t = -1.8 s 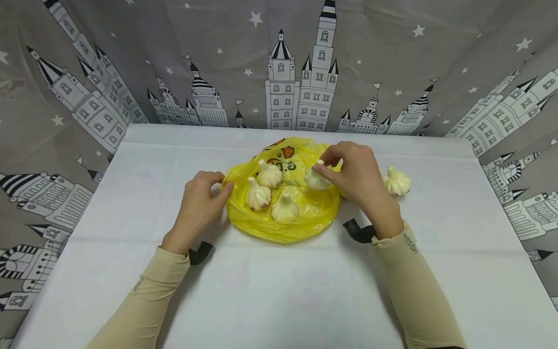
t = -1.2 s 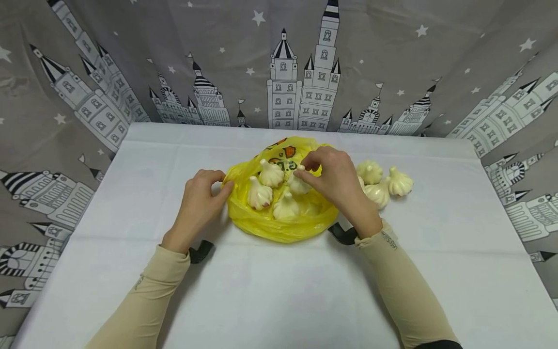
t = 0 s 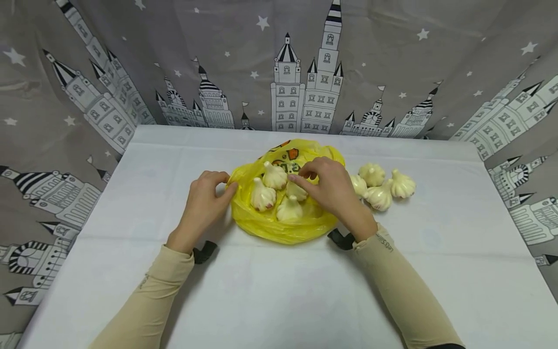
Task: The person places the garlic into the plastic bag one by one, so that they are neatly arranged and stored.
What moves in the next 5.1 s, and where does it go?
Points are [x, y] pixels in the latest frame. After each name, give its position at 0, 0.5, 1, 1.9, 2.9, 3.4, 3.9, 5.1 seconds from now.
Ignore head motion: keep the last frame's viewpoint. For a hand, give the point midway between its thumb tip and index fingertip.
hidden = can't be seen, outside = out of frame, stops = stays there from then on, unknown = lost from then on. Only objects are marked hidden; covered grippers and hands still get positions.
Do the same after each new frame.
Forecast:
white garlic bulb: [379, 198] [379, 198] [379, 198] [379, 198] [377, 198] [390, 192] [387, 187] [320, 194]
right hand: [283, 179] [294, 177] [323, 182] [391, 179] [375, 185] [391, 177] [387, 172] [314, 184]

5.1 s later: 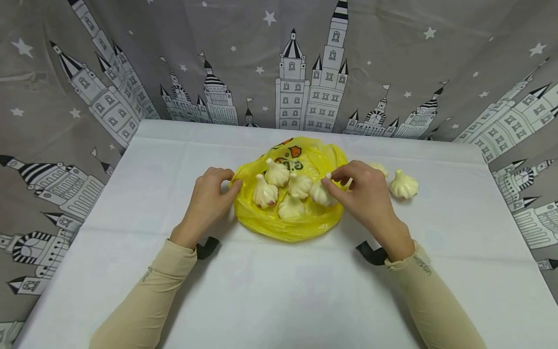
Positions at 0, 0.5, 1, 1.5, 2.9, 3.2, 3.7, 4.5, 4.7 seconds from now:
white garlic bulb: [323, 192] [317, 204] stops
right hand: [317, 182] [308, 194] [307, 195] [311, 188] [410, 164] [392, 168] [384, 175] [395, 172] [403, 163]

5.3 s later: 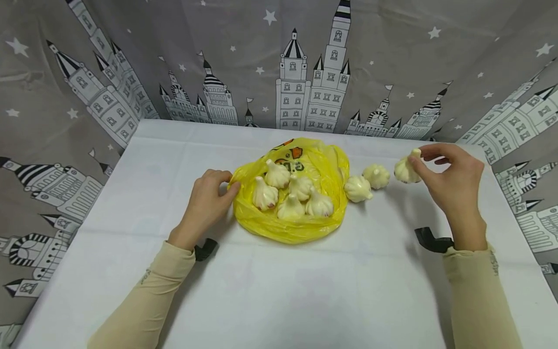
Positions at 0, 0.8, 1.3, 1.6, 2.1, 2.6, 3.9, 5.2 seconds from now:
white garlic bulb: [407, 169] [347, 151] [317, 149] [310, 149] [300, 155] [298, 163] stops
right hand: [405, 153] [341, 135] [307, 135] [299, 136] [292, 142] [288, 153] [302, 152] [373, 161]

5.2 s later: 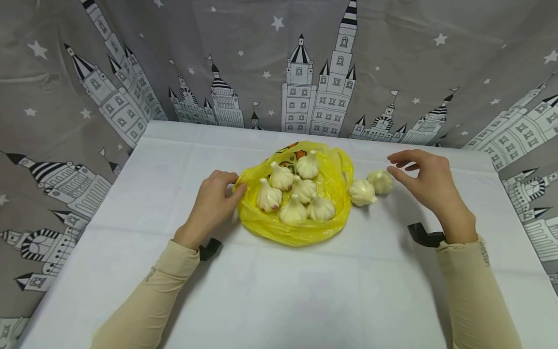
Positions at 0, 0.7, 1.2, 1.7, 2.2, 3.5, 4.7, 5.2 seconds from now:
white garlic bulb: [380, 181] [380, 180] [381, 168] [360, 169] [339, 176] [326, 183] stops
right hand: [377, 165] [368, 174] [375, 159] [355, 159] [330, 170] [313, 179] [363, 178] [360, 200]

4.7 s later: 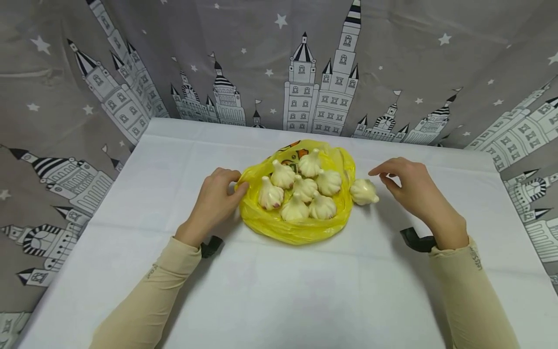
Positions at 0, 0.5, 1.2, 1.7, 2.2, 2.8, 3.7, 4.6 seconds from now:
white garlic bulb: [364, 192] [364, 192] [363, 195] [370, 190] [359, 170] [343, 145] [328, 160] [329, 158]
right hand: [365, 178] [362, 199] [361, 192] [366, 182] [356, 161] [338, 137] [317, 155] [322, 153]

